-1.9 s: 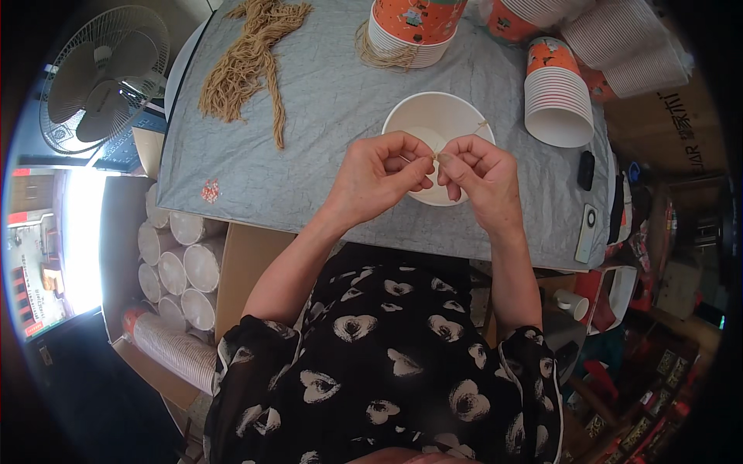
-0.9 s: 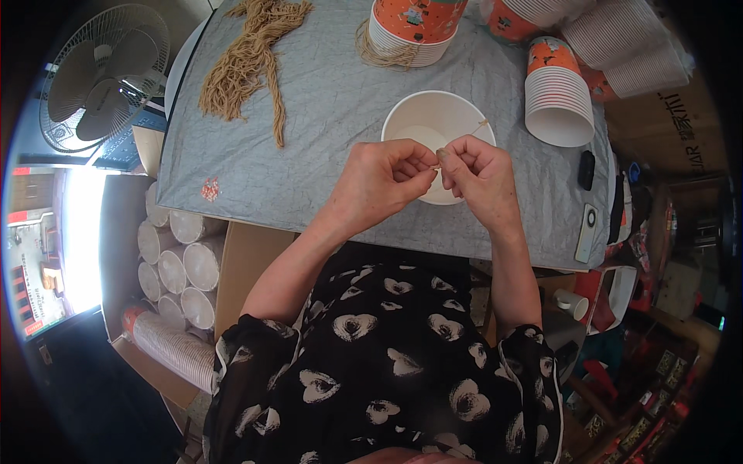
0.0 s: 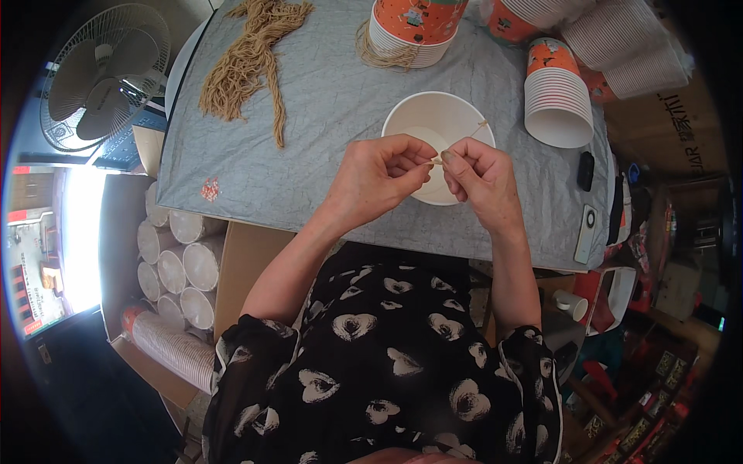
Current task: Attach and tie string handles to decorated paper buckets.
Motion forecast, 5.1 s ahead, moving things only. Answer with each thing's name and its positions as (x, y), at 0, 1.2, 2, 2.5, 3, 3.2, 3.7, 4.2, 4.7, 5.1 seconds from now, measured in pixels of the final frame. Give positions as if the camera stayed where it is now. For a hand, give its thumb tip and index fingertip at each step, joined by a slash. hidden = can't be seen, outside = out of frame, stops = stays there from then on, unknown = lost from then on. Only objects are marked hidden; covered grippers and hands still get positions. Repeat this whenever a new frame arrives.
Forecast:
orange Halloween paper bucket: (438, 125) (438, 125) (486, 110) outside outside outside outside stops
piece of jute string: (438, 161) (460, 151) (438, 96) outside (394, 21) (379, 34) (362, 28) (359, 31) (357, 31) hidden
left hand: (426, 168)/(429, 158) (402, 182)/(403, 177) (407, 137)/(424, 131) outside outside (357, 17)/(362, 20) (363, 37)/(365, 40) (362, 41)/(364, 43) (361, 42)/(365, 45) (346, 36)/(350, 38)
right hand: (447, 153)/(445, 169) (513, 129)/(510, 126) (516, 185)/(525, 119) (575, 36)/outside outside outside outside (424, 2)/outside unknown

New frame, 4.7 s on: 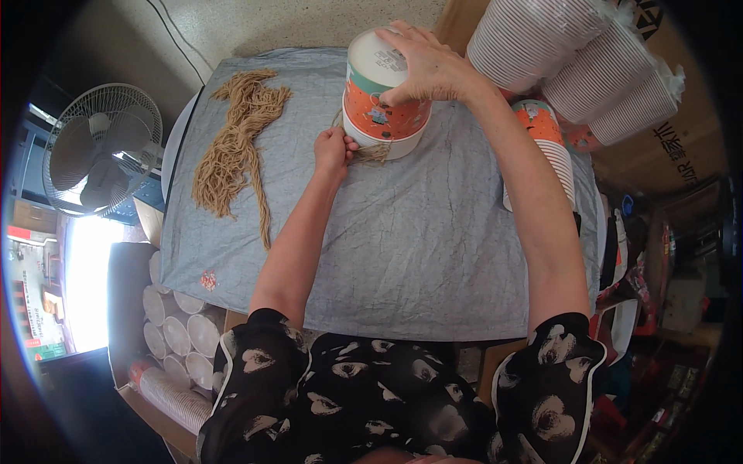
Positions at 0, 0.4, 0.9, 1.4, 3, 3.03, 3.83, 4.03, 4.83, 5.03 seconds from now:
orange Halloween paper bucket: (533, 207) (533, 207) (533, 207) (542, 208) (402, 326) (397, 327) (385, 330) (380, 329) (431, 263) (421, 238)
left hand: (342, 128)/(346, 132) (328, 124)/(332, 125) (490, 194)/(488, 187) (513, 193)/(512, 185) (362, 287)/(374, 268) (363, 286)/(373, 269) (370, 276)/(376, 265) (369, 273)/(374, 264) (307, 258)/(314, 254) (225, 261)/(227, 255)

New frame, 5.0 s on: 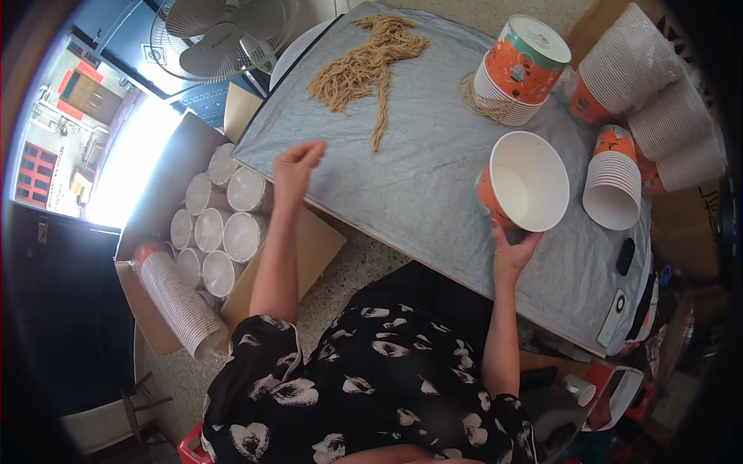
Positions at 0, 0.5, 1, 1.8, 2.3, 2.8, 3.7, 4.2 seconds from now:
piece of jute string: hidden hidden hidden (368, 116) (406, 168) (462, 234) (508, 240) (510, 253)
left hand: (323, 146)/(326, 144) (290, 151)/(285, 148) (373, 125)/(371, 123) (366, 124)/(364, 127) (407, 191)/(415, 192) (465, 249)/(470, 249) (435, 184)/(441, 182) (469, 228)/(471, 222)
right hand: (495, 219)/(538, 210) (497, 219)/(536, 210) (497, 218)/(534, 210) (492, 219)/(530, 210) (500, 229)/(520, 223) (479, 258)/(468, 263) (572, 293)/(566, 297) (544, 268)/(561, 250)

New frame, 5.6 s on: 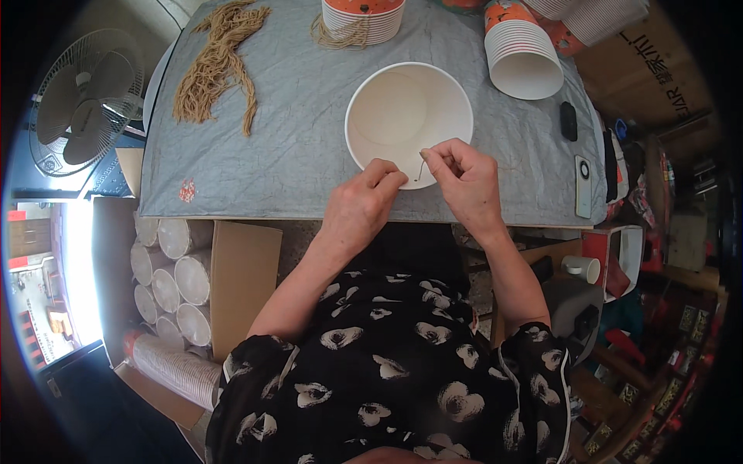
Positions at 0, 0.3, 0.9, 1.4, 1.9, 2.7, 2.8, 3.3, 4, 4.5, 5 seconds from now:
orange Halloween paper bucket: (409, 124) (408, 125) (408, 123) (406, 109) (383, 103) (375, 93) (369, 87) (371, 89) (374, 82) stops
piece of jute string: (423, 166) (420, 167) (419, 168) (420, 155) (419, 151) (401, 161) (415, 153) (403, 133) (421, 186) (437, 157) (442, 158)
left hand: (392, 190)/(401, 181) (393, 190)/(401, 180) (394, 190)/(402, 179) (388, 181)/(412, 169) (393, 162)/(403, 152) (371, 153)/(383, 143) (361, 146)/(373, 137) (369, 152)/(382, 140) (391, 146)/(404, 125) (427, 154)/(418, 164) (428, 134)/(432, 150)
right hand: (426, 154)/(432, 160) (424, 155)/(431, 163) (422, 156)/(429, 163) (421, 153)/(424, 152) (409, 167)/(406, 165) (408, 173)/(407, 174) (419, 177)/(419, 176) (389, 156)/(394, 149) (433, 201)/(432, 200) (460, 162)/(447, 163) (458, 161)/(453, 164)

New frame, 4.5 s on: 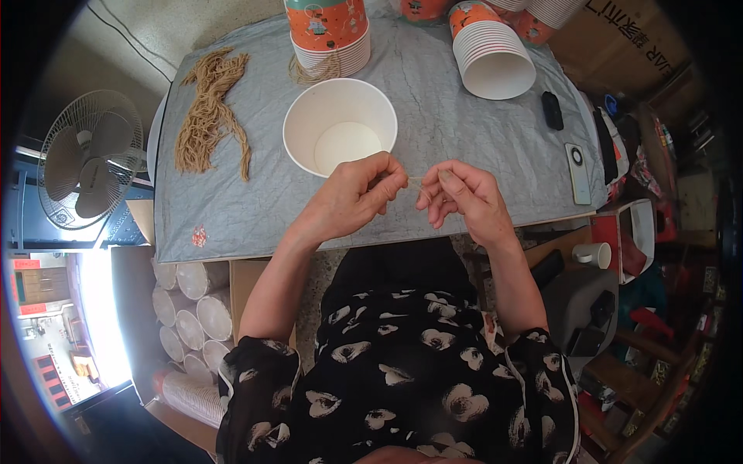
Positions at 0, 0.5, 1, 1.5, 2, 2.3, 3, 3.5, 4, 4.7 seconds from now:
piece of jute string: (416, 179) (419, 179) (420, 167) (413, 174) (406, 177) (405, 167) (399, 175) (402, 182) (400, 186) (405, 187)
left hand: (404, 178)/(400, 188) (401, 160)/(411, 172) (407, 153)/(419, 168) (398, 179)/(403, 173) (392, 180)/(393, 166) (384, 171)/(386, 165) (389, 178)/(392, 171) (395, 188)/(398, 181) (394, 189)/(393, 185) (393, 188)/(389, 185)
right hand: (438, 179)/(427, 182) (434, 179)/(431, 182) (441, 170)/(441, 173) (424, 157)/(422, 160) (410, 166)/(407, 173) (421, 166)/(416, 160) (404, 185)/(407, 180) (408, 183)/(405, 183) (407, 182)/(400, 179) (413, 180)/(407, 183)

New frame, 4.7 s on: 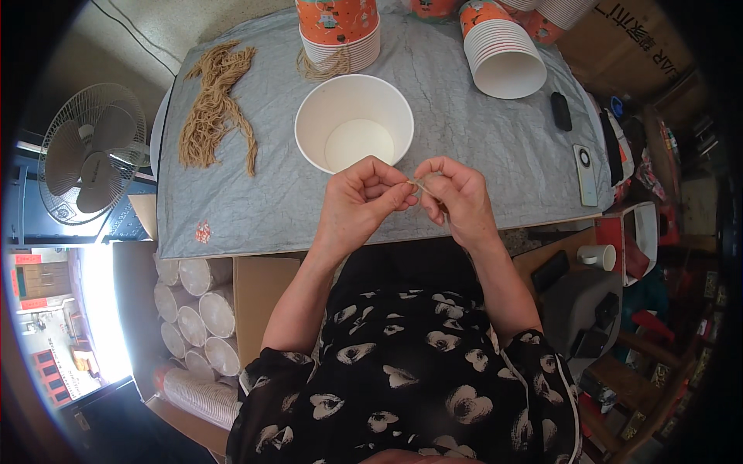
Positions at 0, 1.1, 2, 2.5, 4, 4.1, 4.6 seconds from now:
orange Halloween paper bucket: (354, 123) (354, 123) (354, 123) (354, 123) (335, 129) (327, 119) (335, 121)
piece of jute string: (418, 184) (416, 186) (416, 174) (417, 178) (437, 171) (444, 164) (449, 173)
left hand: (405, 185)/(402, 182) (403, 187)/(400, 184) (406, 185)/(410, 176) (405, 183)/(412, 178) (376, 176)/(369, 167) (385, 161)/(373, 144) (403, 223)/(405, 223)
right hand: (426, 177)/(419, 180) (429, 176)/(421, 179) (426, 169)/(418, 171) (429, 168)/(423, 170) (506, 197)/(500, 197) (497, 179)/(489, 179) (486, 172)/(478, 169)

